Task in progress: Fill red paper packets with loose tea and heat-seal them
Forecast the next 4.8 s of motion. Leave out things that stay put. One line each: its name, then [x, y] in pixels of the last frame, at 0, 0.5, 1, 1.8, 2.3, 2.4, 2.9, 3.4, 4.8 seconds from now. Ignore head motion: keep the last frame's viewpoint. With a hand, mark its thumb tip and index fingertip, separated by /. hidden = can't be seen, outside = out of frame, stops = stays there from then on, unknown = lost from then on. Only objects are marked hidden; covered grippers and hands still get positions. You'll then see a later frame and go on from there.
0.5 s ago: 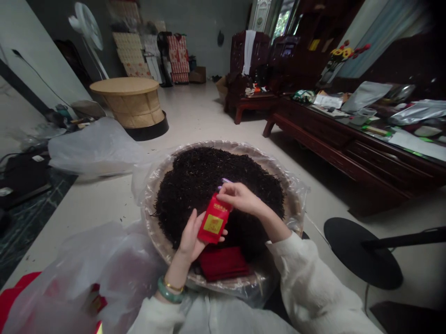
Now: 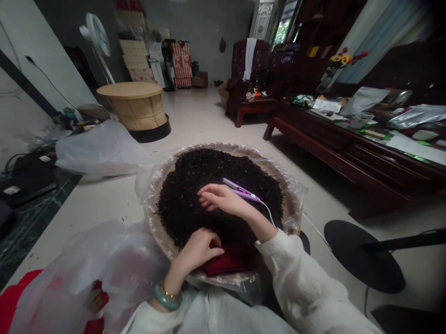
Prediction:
red packet with gold label: hidden hidden [208, 220] [206, 220] [207, 212] [206, 208] [204, 203] [191, 198] [192, 194]
left hand: [224, 251]/[222, 249] [220, 256]/[220, 264] [208, 212]/[204, 201] [203, 211]/[203, 202] [201, 203]/[205, 208] [201, 202]/[204, 200] [198, 209]/[204, 192] [193, 201]/[189, 189] [196, 197]/[188, 186]
right hand: [200, 195]/[197, 196] [217, 203]/[216, 209] [212, 206]/[210, 200] [210, 209]/[212, 214] [205, 218]/[214, 222] [203, 208]/[210, 216] [205, 193]/[198, 208] [217, 188]/[213, 191] [209, 179]/[210, 179]

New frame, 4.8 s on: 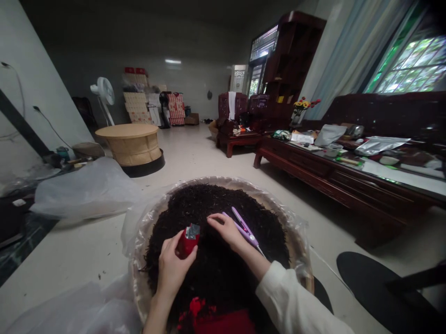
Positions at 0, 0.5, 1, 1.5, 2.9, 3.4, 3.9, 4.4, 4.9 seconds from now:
red packet with gold label: [188, 241] [195, 239] [204, 233] [201, 234] [207, 243] [210, 247] [207, 262] [209, 275] [215, 295]
handful of loose dark tea: hidden [221, 218] [212, 215] hidden hidden hidden hidden hidden hidden
left hand: [193, 245]/[184, 230] [199, 244]/[193, 229] [206, 238]/[201, 223] [206, 237]/[194, 223] [212, 260]/[207, 241] [217, 266]/[210, 249] [206, 245]/[212, 248] [221, 266]/[214, 258] [231, 289]/[226, 279]
right hand: [207, 220]/[207, 219] [232, 201]/[219, 205] [230, 191]/[213, 198] [228, 196]/[208, 206] [211, 225]/[213, 232] [209, 227]/[217, 236] [205, 238]/[205, 231] [204, 247]/[209, 251] [199, 258]/[212, 263]

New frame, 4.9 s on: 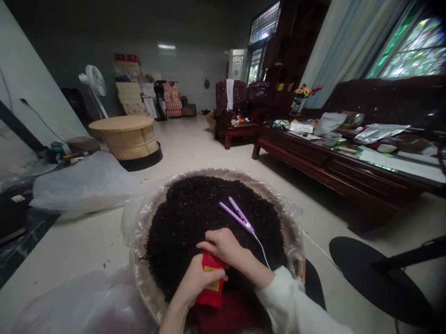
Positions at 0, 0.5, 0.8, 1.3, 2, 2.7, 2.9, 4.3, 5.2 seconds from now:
purple heat sealer: [237, 215] [232, 210] [226, 214] [214, 244] [215, 242] [213, 242] [213, 242] [211, 238] [221, 222]
red packet with gold label: [212, 278] [207, 265] [204, 265] [209, 276] [210, 276] [208, 277] [208, 278] [209, 268] [206, 266]
left hand: [227, 272]/[223, 264] [219, 257]/[215, 249] [217, 259]/[214, 249] [220, 262]/[218, 253] [205, 238]/[211, 238] [204, 238]/[210, 238] [204, 238]/[210, 237] [204, 240]/[215, 243] [196, 238]/[219, 259]
right hand: [197, 246]/[209, 250] [231, 214]/[234, 207] [226, 221]/[220, 210] [213, 247]/[211, 251] [205, 244]/[210, 246] [203, 244]/[209, 245] [203, 244]/[209, 245] [205, 238]/[212, 243] [215, 223]/[218, 222]

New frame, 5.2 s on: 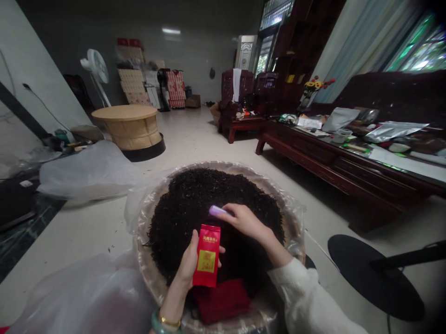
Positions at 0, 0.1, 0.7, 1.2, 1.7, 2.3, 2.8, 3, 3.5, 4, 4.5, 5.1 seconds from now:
purple heat sealer: [223, 214] [230, 208] [243, 217] stops
red packet with gold label: [207, 256] [207, 257] [211, 267] [160, 260] hidden hidden hidden hidden hidden hidden hidden hidden
red packet with gold label: hidden hidden hidden hidden hidden [199, 273] [202, 272] [202, 274] [202, 276] [215, 261] [209, 270] [213, 266]
left hand: [197, 229]/[220, 250] [200, 229]/[221, 249] [207, 234]/[223, 247] [202, 236]/[215, 241] [214, 276]/[221, 279] [198, 276]/[197, 266] [200, 261]/[200, 255] [201, 260]/[200, 254] [198, 257]/[201, 254] [210, 248]/[214, 246] [208, 250]/[210, 239] [209, 251]/[214, 255]
right hand: [217, 215]/[220, 215] [222, 208]/[227, 205] [204, 229]/[215, 239] [188, 217]/[187, 219] [218, 221]/[217, 223] [221, 232]/[218, 234] [211, 264]/[207, 254] [208, 273]/[204, 258] [209, 263]/[207, 264] [217, 244]/[209, 229] [217, 249]/[214, 254] [209, 273]/[214, 280]

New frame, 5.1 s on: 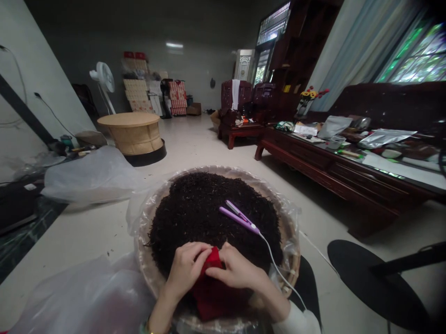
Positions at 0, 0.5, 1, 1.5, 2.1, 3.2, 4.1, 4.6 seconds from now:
red packet with gold label: [211, 263] [212, 246] [203, 248] [182, 244] [183, 241] [184, 240] [197, 228] [202, 220]
handful of loose dark tea: hidden hidden hidden hidden hidden hidden [224, 210] [209, 204]
left hand: [207, 248]/[212, 252] [206, 256]/[209, 235] [200, 254]/[203, 235] [185, 245]/[181, 229] [185, 242]/[178, 227] [186, 242]/[179, 227] [198, 232]/[192, 217] [204, 224]/[198, 209]
right hand: [207, 269]/[212, 276] [212, 246]/[200, 251] unknown

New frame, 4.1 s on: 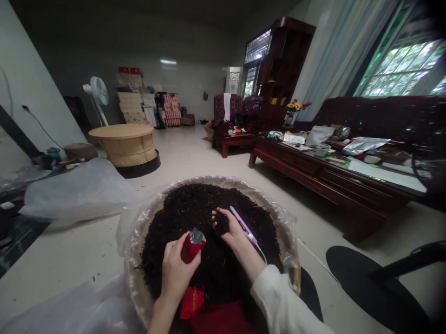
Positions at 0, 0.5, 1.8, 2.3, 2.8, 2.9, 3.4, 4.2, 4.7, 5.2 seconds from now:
red packet with gold label: [194, 245] [199, 235] [184, 240] [191, 237] [195, 233] [195, 232] [201, 248] [196, 248] [200, 253] [200, 255]
handful of loose dark tea: [221, 224] [205, 218] hidden hidden hidden hidden hidden hidden hidden hidden
left hand: [194, 249]/[188, 232] [200, 239]/[194, 223] [188, 241]/[179, 227] [196, 238]/[186, 224] [200, 239]/[186, 223] [200, 242]/[191, 227] [211, 249]/[207, 238] [207, 248]/[201, 241] [210, 253]/[203, 243] [214, 264]/[204, 240]
right hand: [219, 208]/[215, 213] [223, 193]/[201, 202] [204, 241]/[200, 237] [196, 220]/[189, 213] [201, 223]/[192, 217] [204, 219]/[196, 214] [201, 232]/[191, 222] [200, 211]/[202, 216] [195, 241]/[201, 241] [201, 242]/[203, 239]

